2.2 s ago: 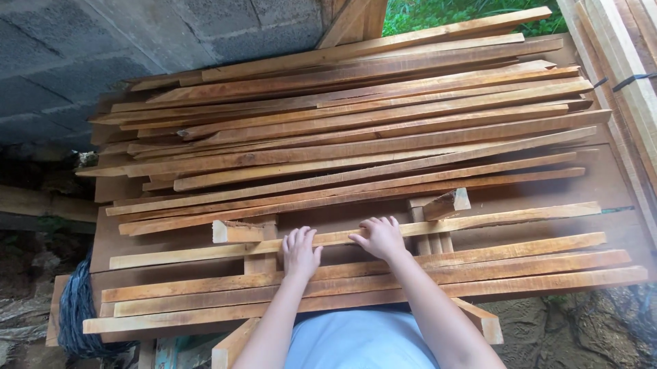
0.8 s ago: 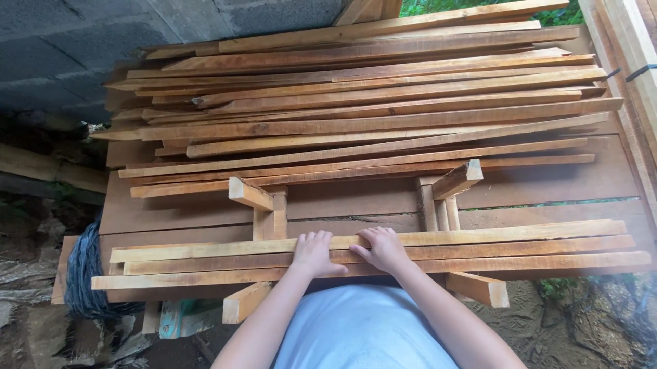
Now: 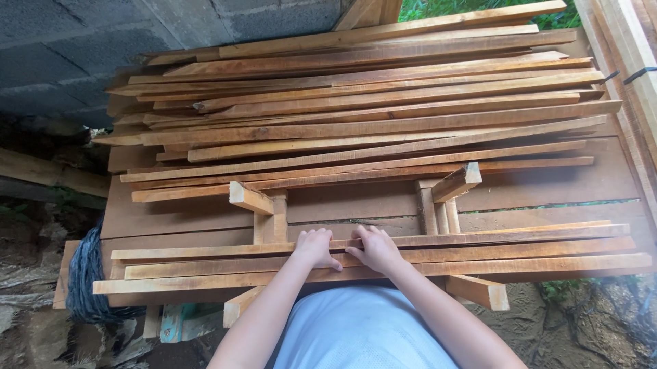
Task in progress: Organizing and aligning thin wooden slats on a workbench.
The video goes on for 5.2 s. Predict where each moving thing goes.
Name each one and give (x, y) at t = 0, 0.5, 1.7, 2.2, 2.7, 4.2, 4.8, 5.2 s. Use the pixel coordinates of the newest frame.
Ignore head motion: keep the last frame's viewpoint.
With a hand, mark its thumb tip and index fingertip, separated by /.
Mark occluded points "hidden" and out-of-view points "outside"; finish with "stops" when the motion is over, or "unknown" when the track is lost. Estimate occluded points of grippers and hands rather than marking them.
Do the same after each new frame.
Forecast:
brown wooden slat with a pointed whitish tip: (395, 85) (395, 85) (395, 85) (395, 85) (395, 85) (395, 85) (385, 94) (376, 103)
left hand: (339, 270)/(329, 244) (340, 272)/(329, 245) (342, 276)/(331, 239) (344, 280)/(333, 243) (343, 276)/(330, 244) (366, 144)/(361, 146) (337, 112)/(324, 107) (327, 118)/(317, 110)
right hand: (350, 250)/(356, 240) (350, 257)/(350, 243) (343, 248)/(352, 240) (362, 240)/(380, 244) (368, 246)/(376, 238) (374, 98)/(382, 86) (372, 102)/(378, 84) (375, 109)/(387, 98)

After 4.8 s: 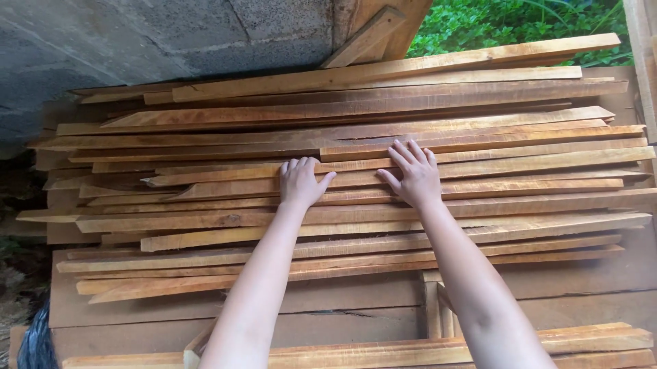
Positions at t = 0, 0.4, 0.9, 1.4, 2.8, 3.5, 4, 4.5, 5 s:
brown wooden slat with a pointed whitish tip: (395, 162) (385, 180) (373, 297) outside (364, 340) (361, 347) (356, 347) (363, 337) (362, 336)
left hand: (333, 176)/(317, 165) (321, 192)/(308, 179) (342, 318)/(320, 286) outside outside/(345, 337) (349, 363)/(325, 337) outside/(322, 345) (346, 365)/(328, 326) (348, 367)/(325, 322)
right hand: (379, 171)/(387, 148) (383, 189)/(398, 169) (368, 300)/(381, 267) outside (351, 336)/(354, 323) (340, 354)/(361, 334) (339, 356)/(364, 344) (348, 346)/(359, 330) (345, 341)/(357, 327)

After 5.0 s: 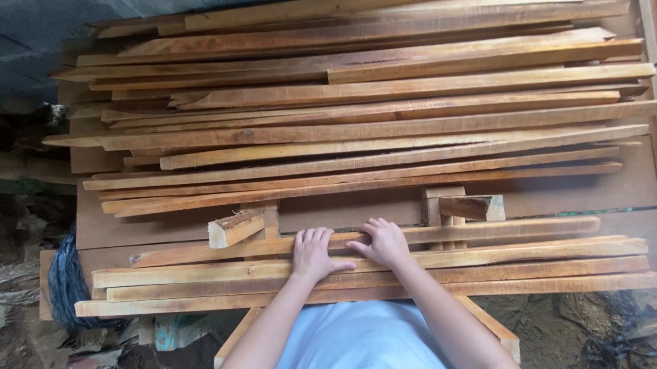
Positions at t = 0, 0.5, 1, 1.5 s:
left hand: (354, 267)/(332, 234) (355, 269)/(331, 248) (352, 265)/(334, 242) (359, 287)/(340, 240)
right hand: (350, 245)/(362, 234) (346, 256)/(365, 247) (351, 251)/(363, 244) (344, 260)/(366, 244)

